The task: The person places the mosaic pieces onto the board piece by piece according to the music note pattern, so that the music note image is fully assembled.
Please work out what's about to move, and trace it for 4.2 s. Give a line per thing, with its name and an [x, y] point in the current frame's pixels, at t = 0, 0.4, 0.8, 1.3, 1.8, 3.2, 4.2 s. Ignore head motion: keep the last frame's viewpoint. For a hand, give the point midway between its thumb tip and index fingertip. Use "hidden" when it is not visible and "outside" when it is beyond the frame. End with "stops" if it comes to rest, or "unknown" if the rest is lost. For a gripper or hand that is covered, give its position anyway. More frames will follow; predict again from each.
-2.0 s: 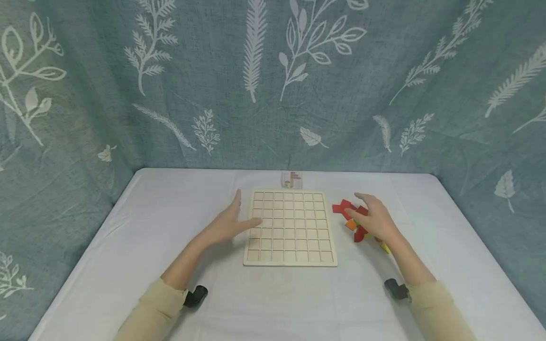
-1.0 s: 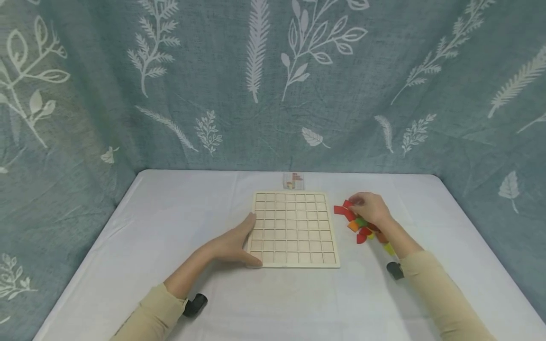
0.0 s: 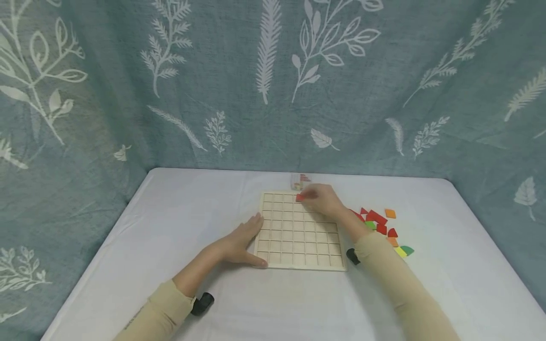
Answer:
red triangle tile: [363, 211] [363, 211] [363, 211] [363, 211] [363, 211] [307, 198] [307, 198]
right hand: [290, 198] [290, 197] [319, 192] [351, 209] [347, 209] [295, 196] [337, 209]

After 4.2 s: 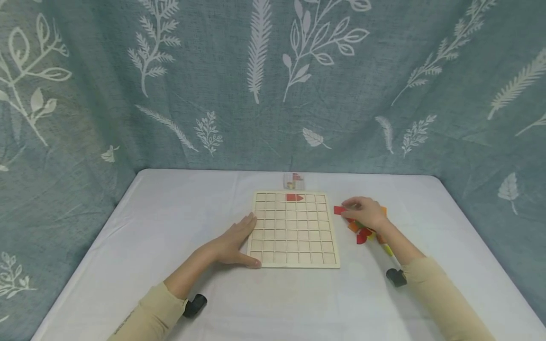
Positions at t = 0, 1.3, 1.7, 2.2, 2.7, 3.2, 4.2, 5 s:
red square tile: [339, 210] [292, 204] stops
red square tile: [363, 213] [363, 213] [363, 213] [363, 213] [365, 211] [346, 201] [300, 205] [302, 206]
right hand: [330, 208] [282, 203] [286, 199] [341, 202] [351, 210] [334, 201] [291, 205] [344, 208]

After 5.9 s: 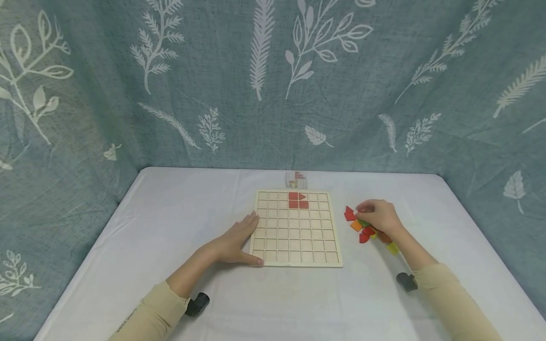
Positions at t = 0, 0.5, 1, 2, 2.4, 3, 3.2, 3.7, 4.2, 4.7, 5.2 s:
red triangle tile: [360, 211] [347, 202] [318, 201] [313, 205] stops
right hand: [344, 211] [332, 201] [303, 202] [310, 199] [309, 202] [299, 204] [303, 201] [334, 196] [338, 211] [335, 213] [329, 210]

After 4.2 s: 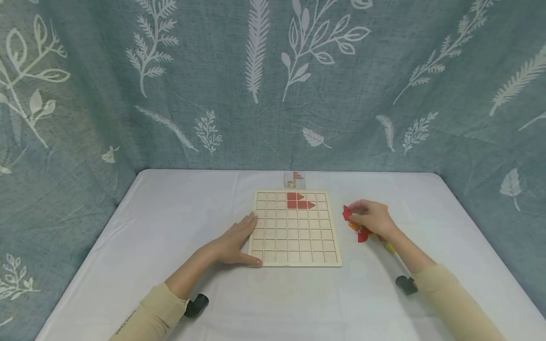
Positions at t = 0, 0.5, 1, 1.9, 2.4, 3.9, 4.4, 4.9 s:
red square tile: [347, 215] [346, 215] [339, 210] [292, 213] stops
red square tile: [374, 225] [374, 225] [374, 225] [374, 225] [374, 225] [368, 216] [330, 211] [306, 214]
right hand: [336, 211] [332, 214] [326, 210] [282, 213] [314, 207] [355, 214] [319, 211] [295, 214]

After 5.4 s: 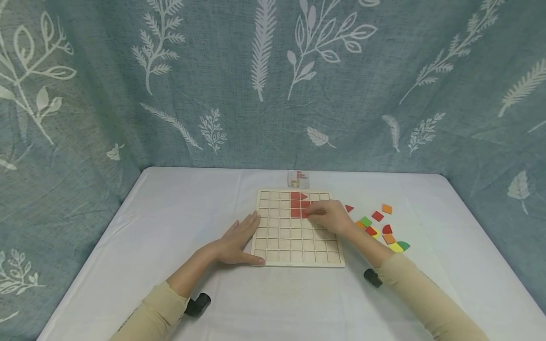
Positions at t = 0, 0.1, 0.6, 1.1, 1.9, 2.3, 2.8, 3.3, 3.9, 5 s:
red square tile: [377, 216] [377, 216] [377, 216] [377, 217] [375, 210] [333, 210] [316, 213] stops
right hand: [295, 214] [295, 214] [312, 206] [362, 208] [363, 211] [322, 210] [305, 213] [305, 213] [321, 200] [336, 207]

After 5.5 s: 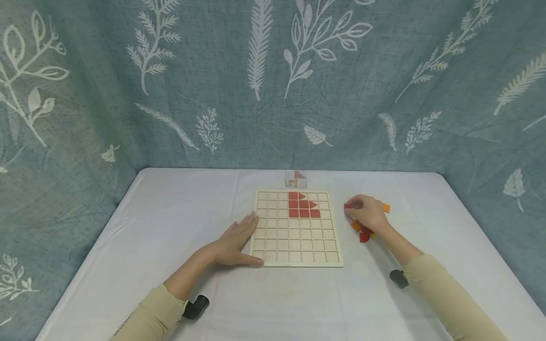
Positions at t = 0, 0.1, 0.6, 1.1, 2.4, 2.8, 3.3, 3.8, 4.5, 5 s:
red triangle tile: [347, 206] [346, 206] [324, 213] stops
orange square tile: [386, 207] [386, 207] [386, 207] [386, 207] [384, 207] [359, 202] [312, 218] [294, 222] stops
right hand: [334, 207] [332, 207] [311, 214] [313, 212] [370, 206] [347, 201] [300, 217] [283, 221] [327, 207] [353, 215]

